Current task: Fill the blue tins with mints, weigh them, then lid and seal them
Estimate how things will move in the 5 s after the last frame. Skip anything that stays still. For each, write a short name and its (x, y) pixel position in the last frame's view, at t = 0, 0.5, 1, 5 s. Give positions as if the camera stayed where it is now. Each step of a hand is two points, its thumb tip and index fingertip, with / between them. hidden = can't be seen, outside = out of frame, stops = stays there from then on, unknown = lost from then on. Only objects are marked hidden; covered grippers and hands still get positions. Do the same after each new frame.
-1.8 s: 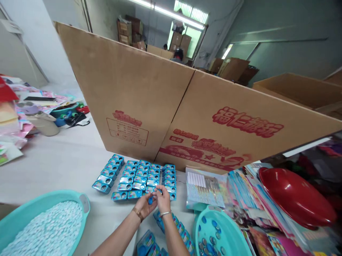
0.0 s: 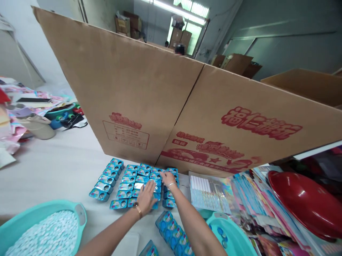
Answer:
left hand: (154, 197)/(155, 184) (160, 206)/(158, 187) (161, 206)/(158, 187) (149, 166)/(147, 167)
right hand: (161, 173)/(161, 178) (160, 178)/(161, 169) (159, 179)/(163, 172) (159, 167)/(161, 169)

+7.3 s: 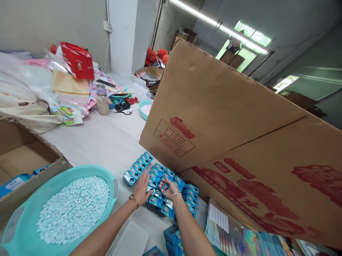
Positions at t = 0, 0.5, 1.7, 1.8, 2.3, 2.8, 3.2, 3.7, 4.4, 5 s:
left hand: (152, 190)/(150, 174) (151, 197)/(150, 180) (147, 189)/(149, 180) (147, 189)/(149, 180) (147, 189)/(149, 180) (148, 189)/(149, 180) (148, 189)/(150, 180) (148, 189)/(149, 180) (148, 188)/(149, 179) (150, 186)/(150, 177)
right hand: (163, 177)/(163, 181) (155, 186)/(157, 181) (153, 193)/(155, 188) (153, 193)/(155, 189) (153, 193)/(156, 190) (156, 198)/(159, 195) (153, 201)/(153, 200) unknown

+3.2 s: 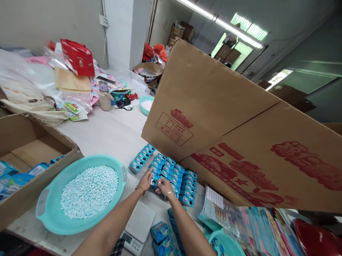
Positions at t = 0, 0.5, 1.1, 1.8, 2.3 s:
left hand: (152, 174)/(153, 167) (152, 174)/(152, 167) (152, 173)/(152, 167) (154, 172)/(153, 165) (163, 173)/(154, 161)

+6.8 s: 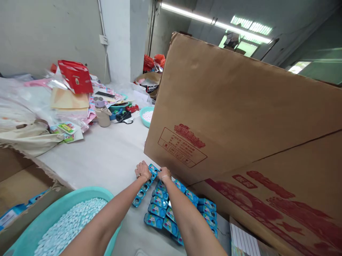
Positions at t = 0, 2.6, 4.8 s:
right hand: (158, 173)/(158, 170) outside (221, 232)/(220, 228)

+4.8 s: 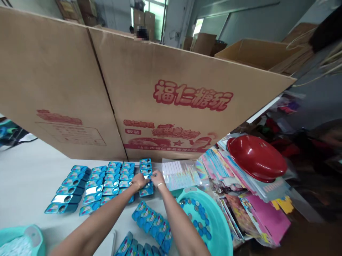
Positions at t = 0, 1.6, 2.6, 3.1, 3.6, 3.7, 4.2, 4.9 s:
second handful of round blue lids: hidden (167, 199) hidden hidden (163, 187) (163, 187) (145, 193) (102, 195)
left hand: (146, 173)/(145, 175) (149, 164)/(147, 164) (135, 173)/(135, 174) unknown
right hand: (151, 177)/(152, 174) (166, 186)/(164, 183) (148, 166)/(150, 166) unknown

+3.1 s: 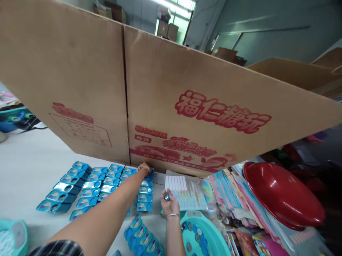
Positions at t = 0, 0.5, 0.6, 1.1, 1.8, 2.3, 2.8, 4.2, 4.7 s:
second handful of round blue lids: hidden (163, 205) (164, 205) (144, 210) (98, 202) (62, 197) (48, 215) hidden hidden

